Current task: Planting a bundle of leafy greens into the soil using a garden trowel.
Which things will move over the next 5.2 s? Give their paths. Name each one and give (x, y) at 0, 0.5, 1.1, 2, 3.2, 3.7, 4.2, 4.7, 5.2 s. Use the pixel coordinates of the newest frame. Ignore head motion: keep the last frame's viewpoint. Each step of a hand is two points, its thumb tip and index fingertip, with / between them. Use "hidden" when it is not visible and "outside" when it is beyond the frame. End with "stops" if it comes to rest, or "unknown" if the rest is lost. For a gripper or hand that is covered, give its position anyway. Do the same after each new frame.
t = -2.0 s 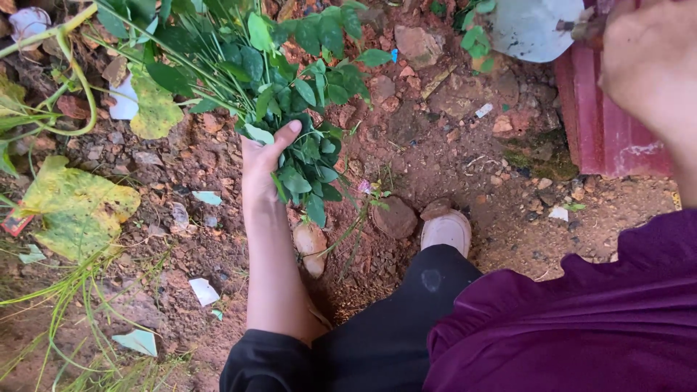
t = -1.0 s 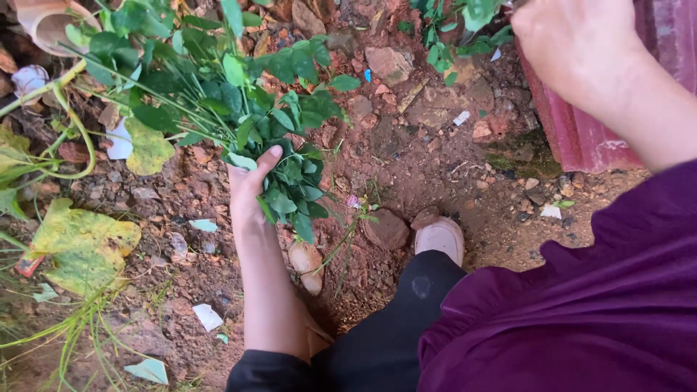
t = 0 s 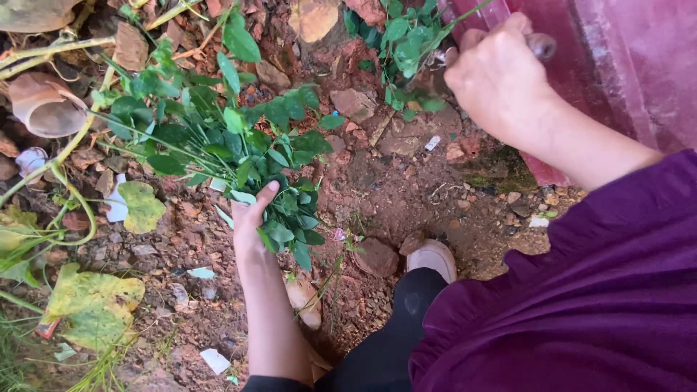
bundle of leafy green stems: (229, 147) (232, 141) (227, 143) (232, 140) (240, 141) (239, 139) (233, 138) (228, 136) (180, 160)
garden trowel with wooden handle: (457, 54) (456, 86) (476, 44) (454, 54) (449, 37) (462, 50) (481, 99) (500, 147) (391, 176)
left hand: (275, 187)/(256, 165) (279, 181)/(258, 160) (278, 182)/(260, 161) (282, 183)/(263, 161) (288, 182)/(268, 160) (286, 182)/(265, 160) (280, 183)/(264, 162) (279, 186)/(257, 160) (202, 183)/(159, 131)
right hand: (476, 76)/(486, 62) (462, 118)/(457, 79) (517, 74)/(529, 83) (484, 91)/(494, 67) (478, 57)/(489, 48) (477, 81)/(484, 95) (466, 61)/(478, 67) (512, 172)/(551, 167) (411, 195)/(422, 187)

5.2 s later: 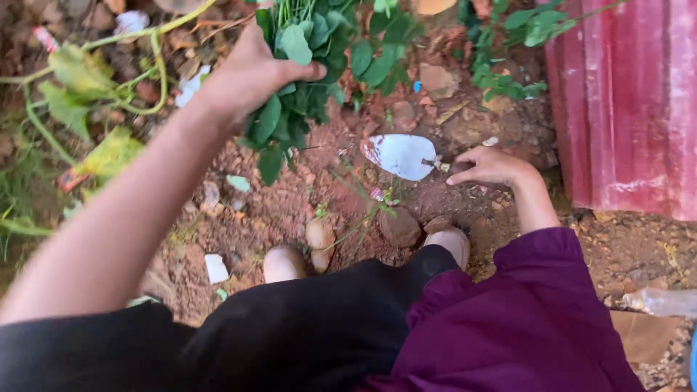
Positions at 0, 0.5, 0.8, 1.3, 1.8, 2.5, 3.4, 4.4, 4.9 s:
bundle of leafy green stems: (305, 49) (154, 49) outside (255, 41) (226, 97) (151, 113) (136, 212) (136, 176) (187, 143)
single thin leafy stem: hidden hidden hidden hidden hidden (320, 79) (265, 61) (433, 33) (402, 86)
left hand: (320, 71)/(293, 21) (193, 122)/(162, 57) (250, 86)/(238, 52) (285, 110)/(288, 89) (258, 155)/(260, 138) (189, 147)/(194, 140) (185, 238)/(182, 222) (199, 209)/(192, 194) (236, 189)/(231, 174)
right hand: (450, 182)/(459, 181) (451, 194)/(455, 162) (337, 140)/(348, 126) (322, 132)/(318, 120) (275, 153)/(276, 143) (312, 125)/(307, 123) (255, 98)/(252, 96) (399, 40)/(403, 35) (379, 81)/(382, 80)

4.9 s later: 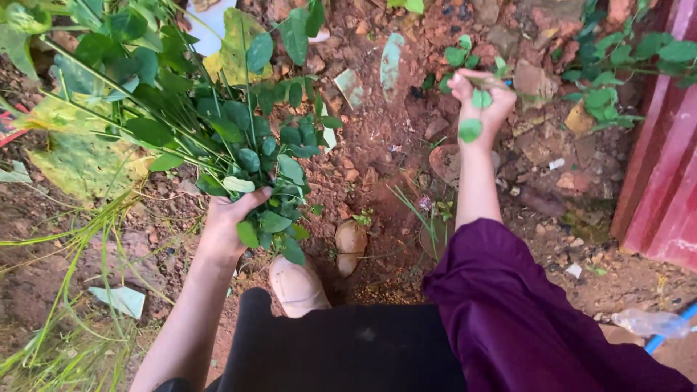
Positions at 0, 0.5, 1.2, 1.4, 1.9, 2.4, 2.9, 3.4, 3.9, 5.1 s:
bundle of leafy green stems: (202, 125) (190, 134) (202, 128) (204, 126) (211, 120) (225, 114) (275, 95) (253, 78) (247, 85) (256, 82)
garden trowel with wooden handle: (505, 187) (505, 187) (505, 187) (505, 187) (505, 187) (505, 187) (505, 187) (505, 187) (486, 201) (421, 173)
single thin leafy stem: (481, 89) (448, 81) (454, 88) (454, 87) (451, 88) (447, 90) (411, 115) (346, 95) hidden hidden
left hand: (265, 194)/(259, 173) (258, 199)/(252, 180) (263, 196)/(258, 177) (264, 196)/(259, 177) (271, 193)/(267, 174) (279, 193)/(274, 173) (330, 171)/(322, 147) (322, 143)/(303, 117) (306, 137)/(289, 109) (312, 147)/(299, 120)
right hand: (455, 76)/(458, 74) (441, 70)/(442, 65) (454, 68)/(446, 73) (457, 65)/(455, 72) (443, 79)/(444, 73) (441, 73)/(443, 79) (383, 167)/(375, 163) (518, 210)/(523, 199) (519, 230)/(533, 205) (411, 214)/(426, 185)

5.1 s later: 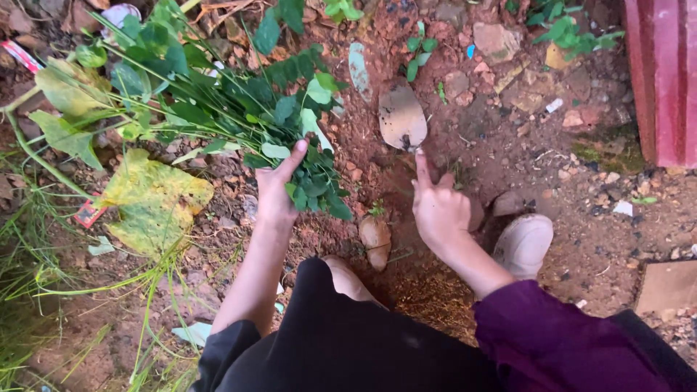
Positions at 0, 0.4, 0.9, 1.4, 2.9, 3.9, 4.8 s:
bundle of leafy green stems: (245, 109) (219, 125) (242, 113) (259, 97) (254, 114) (139, 163) (159, 160)
garden trowel with wooden handle: (414, 147) (445, 134) (465, 113) (452, 124) (462, 144) (370, 147) (361, 152)
left hand: (303, 148)/(290, 131) (293, 162)/(276, 143) (304, 149)/(292, 133) (315, 140)/(304, 124) (310, 151)/(295, 131) (210, 176)/(183, 163) (223, 176)/(198, 161)
right hand: (416, 187)/(421, 155) (453, 163)/(455, 137) (479, 122)/(482, 108) (462, 153)/(458, 132) (498, 154)/(482, 166) (390, 180)/(383, 143) (373, 182)/(362, 162)

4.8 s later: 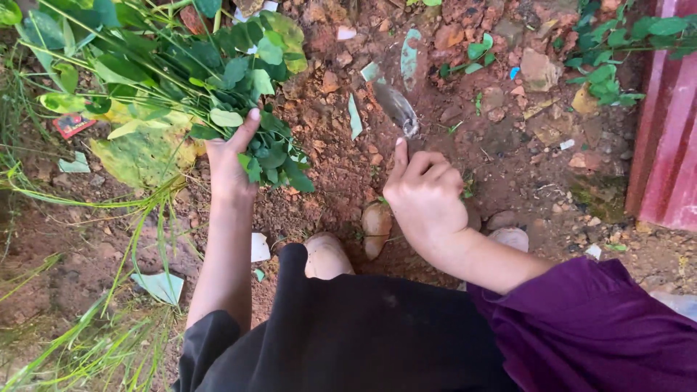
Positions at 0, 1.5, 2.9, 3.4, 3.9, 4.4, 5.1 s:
bundle of leafy green stems: (191, 78) (204, 74) (203, 88) (195, 92) (205, 87) (201, 91) (211, 98)
garden trowel with wooden handle: (409, 131) (378, 111) (407, 99) (414, 97) (428, 82) (403, 106) (416, 120)
left hand: (256, 116)/(229, 94) (267, 109)/(248, 92) (259, 114)/(238, 96) (256, 117)/(239, 100) (260, 113)/(246, 98) (260, 117)/(239, 100) (269, 117)/(250, 100)
right hand: (418, 161)/(412, 139) (423, 153)/(397, 112) (424, 137)/(418, 105) (453, 108)/(431, 94) (464, 119)/(443, 87) (443, 144)/(423, 114) (444, 158)/(430, 124)

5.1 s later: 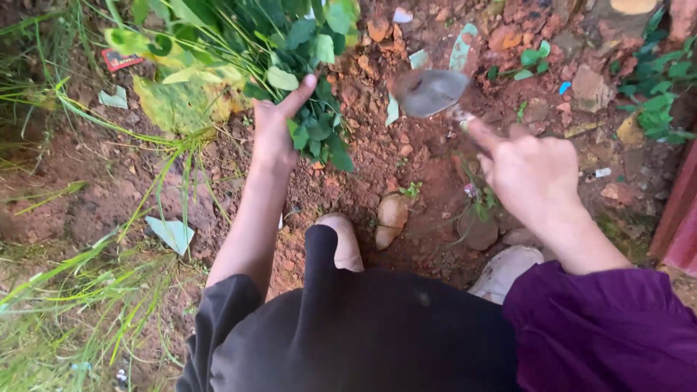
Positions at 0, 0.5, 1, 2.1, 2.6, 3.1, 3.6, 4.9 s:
bundle of leafy green stems: (261, 52) (258, 53) (260, 48) (260, 34) (249, 42) (232, 49) (240, 43) (253, 45)
garden trowel with wooden handle: (457, 114) (423, 114) (476, 109) (453, 147) (469, 137) (482, 116) (442, 132) (442, 124)
left hand: (313, 83)/(298, 63) (308, 82)/(291, 64) (310, 80)/(297, 63) (307, 67)/(275, 44) (299, 76)/(275, 54) (287, 81)/(257, 57) (297, 80)/(273, 58) (306, 79)/(287, 60)
right hand: (477, 157)/(471, 121) (452, 146)/(439, 113) (480, 149)/(484, 117) (452, 186)/(463, 154) (487, 178)/(480, 146) (502, 161)/(492, 124) (465, 162)/(458, 140) (469, 167)/(454, 133)

